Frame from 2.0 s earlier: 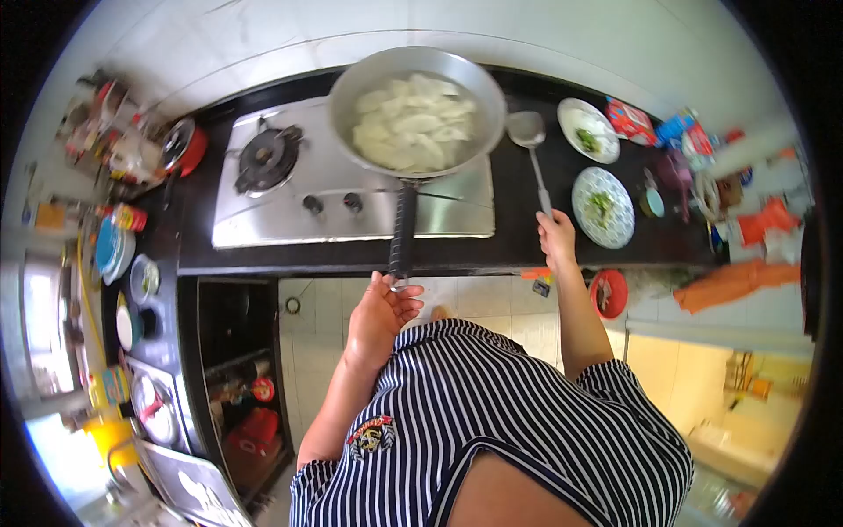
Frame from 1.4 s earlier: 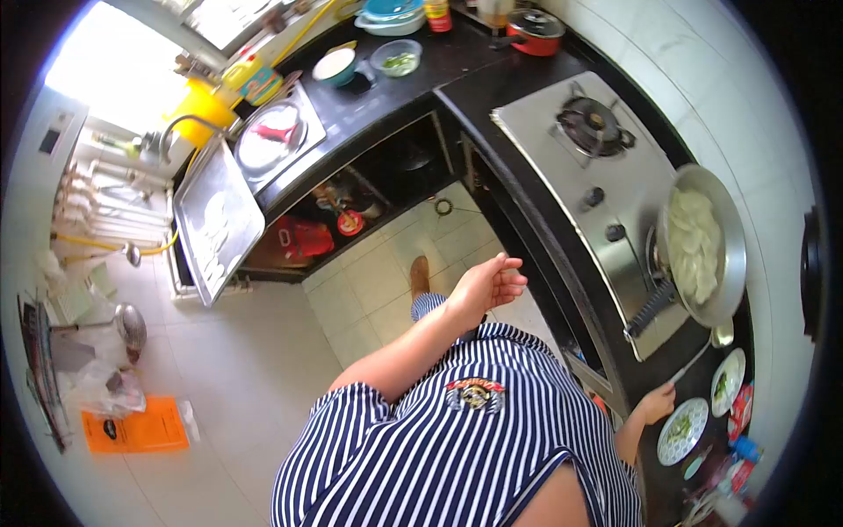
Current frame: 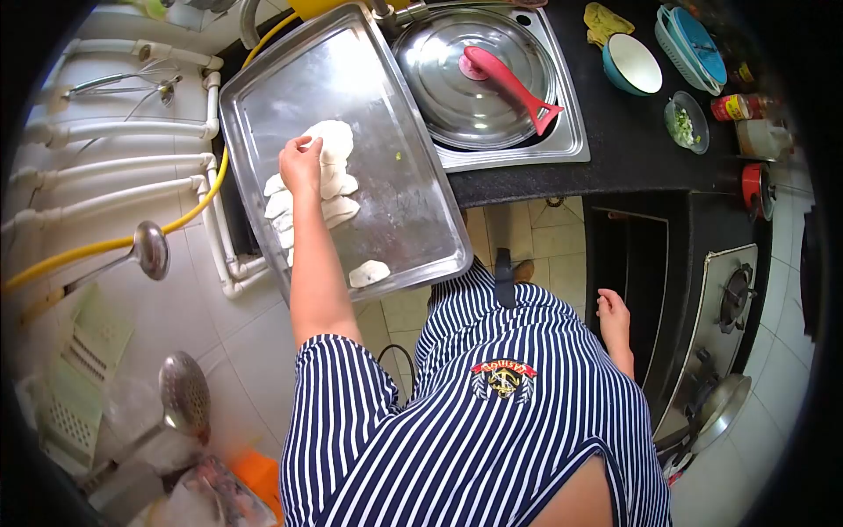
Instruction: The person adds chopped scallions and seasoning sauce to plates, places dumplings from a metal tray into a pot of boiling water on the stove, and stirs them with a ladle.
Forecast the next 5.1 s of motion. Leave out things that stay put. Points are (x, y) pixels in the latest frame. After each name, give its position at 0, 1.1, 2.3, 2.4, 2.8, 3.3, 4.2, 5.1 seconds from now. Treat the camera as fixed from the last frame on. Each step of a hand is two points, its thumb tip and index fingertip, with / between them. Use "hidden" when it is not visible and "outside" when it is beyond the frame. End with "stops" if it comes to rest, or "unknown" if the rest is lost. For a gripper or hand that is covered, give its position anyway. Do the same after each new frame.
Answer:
small stack of dumpling wrappers: (329, 138) (379, 155) (416, 224) (427, 221) (436, 217) (438, 213) (439, 219) (557, 319)
round dumpling wrapper: hidden hidden (300, 160) (300, 160) (317, 164) (295, 109) stops
round dumpling wrapper: hidden hidden hidden hidden (335, 181) (330, 177) (344, 134) (344, 134)
left hand: (318, 140)/(308, 141) (367, 158)/(366, 152) (391, 190)/(394, 184) (324, 155)/(321, 150) (309, 158)/(299, 158) (318, 170)/(310, 176) (264, 177)/(266, 177) (302, 262)/(295, 258)
right hand: (604, 298)/(602, 292) (438, 192)/(434, 151) (429, 237)/(418, 228) (435, 227)/(429, 221) (442, 226)/(439, 219) (443, 222)/(441, 215) (444, 227)/(442, 216) (564, 321)/(561, 310)

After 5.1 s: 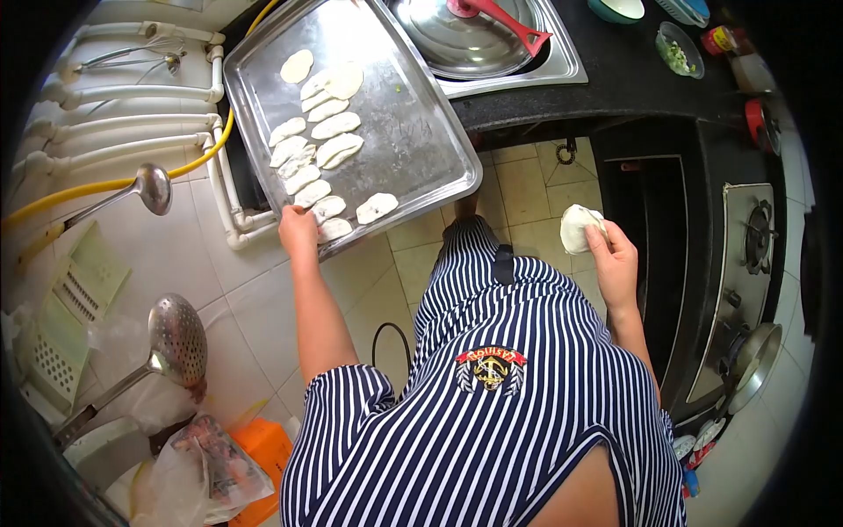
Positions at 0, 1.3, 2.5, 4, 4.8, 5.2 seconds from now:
long metal spatula: hidden (703, 399) (703, 399) (713, 424) (727, 396) (746, 371)
small stack of dumpling wrappers: (581, 229) (668, 399) (748, 402) (751, 416) stops
white raw dumpling: (311, 194) (755, 315) (774, 388) hidden hidden hidden
left hand: (307, 212)/(300, 210) (763, 300)/(762, 295) (777, 321)/(776, 319) (718, 395)/(713, 391) (730, 409)/(722, 413) (730, 410)/(722, 413)
right hand: (589, 228)/(584, 221) (668, 408)/(673, 402) (755, 413)/(755, 409) (700, 447)/(693, 449) (714, 451)/(720, 447) (731, 420)/(735, 417)

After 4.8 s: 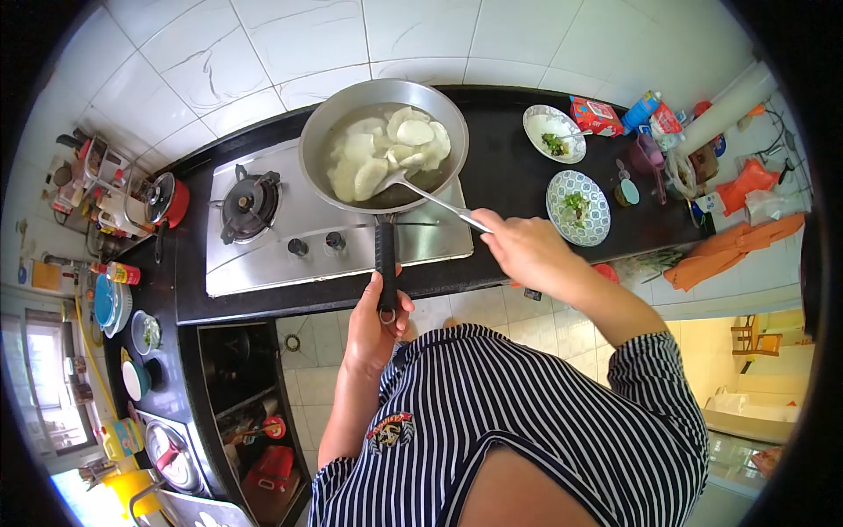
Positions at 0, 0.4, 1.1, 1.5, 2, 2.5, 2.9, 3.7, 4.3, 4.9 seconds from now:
long metal spatula: (428, 196) (396, 158) (459, 178) (400, 179) (503, 127) (506, 167) (503, 169) (502, 181) (501, 190) (501, 190)
steel pot lid with red handle: (170, 455) (170, 455) (170, 455) (170, 455) (170, 455) (170, 455) (170, 455) (170, 457) (160, 448) (129, 403)
left hand: (372, 275)/(400, 269) (373, 275)/(399, 270) (374, 275)/(400, 271) (374, 274)/(400, 272) (374, 277)/(390, 278) (350, 327)/(374, 314) (326, 389)/(337, 375) (175, 454)/(181, 453) (159, 444)/(158, 439) (147, 425)/(148, 418)
right hand: (491, 238)/(484, 218) (441, 197)/(439, 183) (525, 209)/(517, 194) (455, 212)/(450, 197) (544, 209)/(534, 200) (514, 213)/(517, 225) (511, 216)/(518, 216) (442, 358)/(445, 350) (422, 377)/(424, 370) (434, 377)/(436, 371)

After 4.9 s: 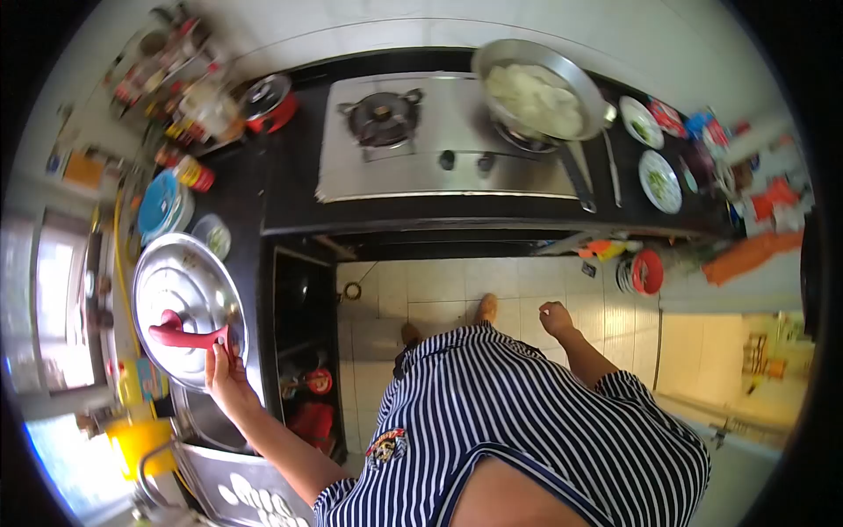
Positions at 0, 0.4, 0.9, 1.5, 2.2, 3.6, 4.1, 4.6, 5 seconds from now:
steel pot lid with red handle: (188, 311) (449, 74) (548, 90) (544, 92) stops
sauce bottle with red and yellow label: hidden hidden hidden hidden hidden (173, 118) (160, 119) (536, 277) (639, 307)
orange-gold bottle cap: hidden hidden hidden hidden hidden hidden (119, 105) (361, 141) (647, 286)
left hand: (215, 343)/(215, 333) (446, 107)/(446, 108) (555, 96)/(554, 103) (563, 105)/(559, 114) (318, 119)/(313, 123) (174, 112)/(168, 106) (128, 104)/(126, 88) (519, 283)/(545, 250) (651, 297)/(653, 280)
right hand: (543, 313)/(542, 308) (567, 333)/(564, 332) (583, 349)/(580, 353) (590, 326)/(588, 326) (554, 298)/(551, 298) (488, 286)/(489, 286) (491, 283)/(492, 280) (518, 310)/(527, 244) (621, 332)/(621, 298)

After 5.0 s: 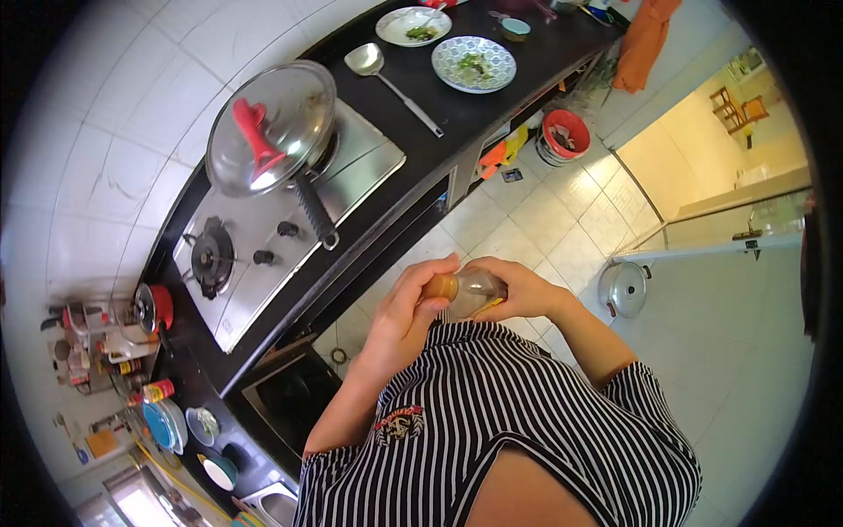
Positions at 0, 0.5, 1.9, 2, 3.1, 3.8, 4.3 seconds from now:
sauce bottle with red and yellow label: (472, 291) (513, 175) (515, 39) (514, 39) stops
orange-gold bottle cap: (437, 286) (477, 145) (475, 95) stops
left hand: (448, 298)/(450, 264) (492, 174)/(467, 120) (486, 94)/(467, 95) stops
right hand: (478, 323)/(464, 276) (517, 198)/(516, 157) (523, 47)/(516, 33) stops

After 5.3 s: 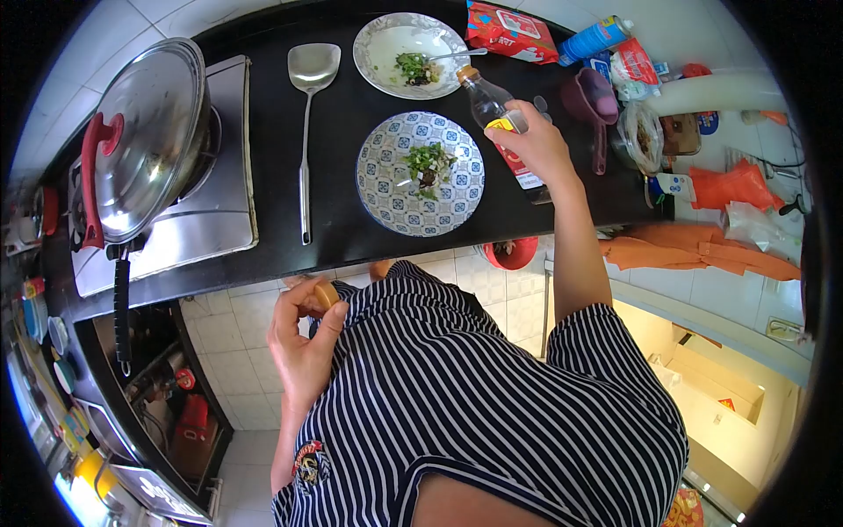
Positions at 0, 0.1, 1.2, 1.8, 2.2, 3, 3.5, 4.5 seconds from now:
sauce bottle with red and yellow label: (507, 130) (505, 125) (506, 122) (506, 122) (507, 122) (506, 117) (477, 226) (432, 315)
orange-gold bottle cap: (327, 295) (325, 296) (320, 302) (321, 303) (321, 304) (321, 303) (335, 248) (420, 389)
right hand: (489, 133)/(511, 108) (487, 128)/(509, 104) (487, 119)/(507, 96) (487, 120)/(508, 97) (487, 119)/(507, 97) (485, 111)/(507, 91) (469, 269)/(477, 185) (454, 359)/(399, 269)

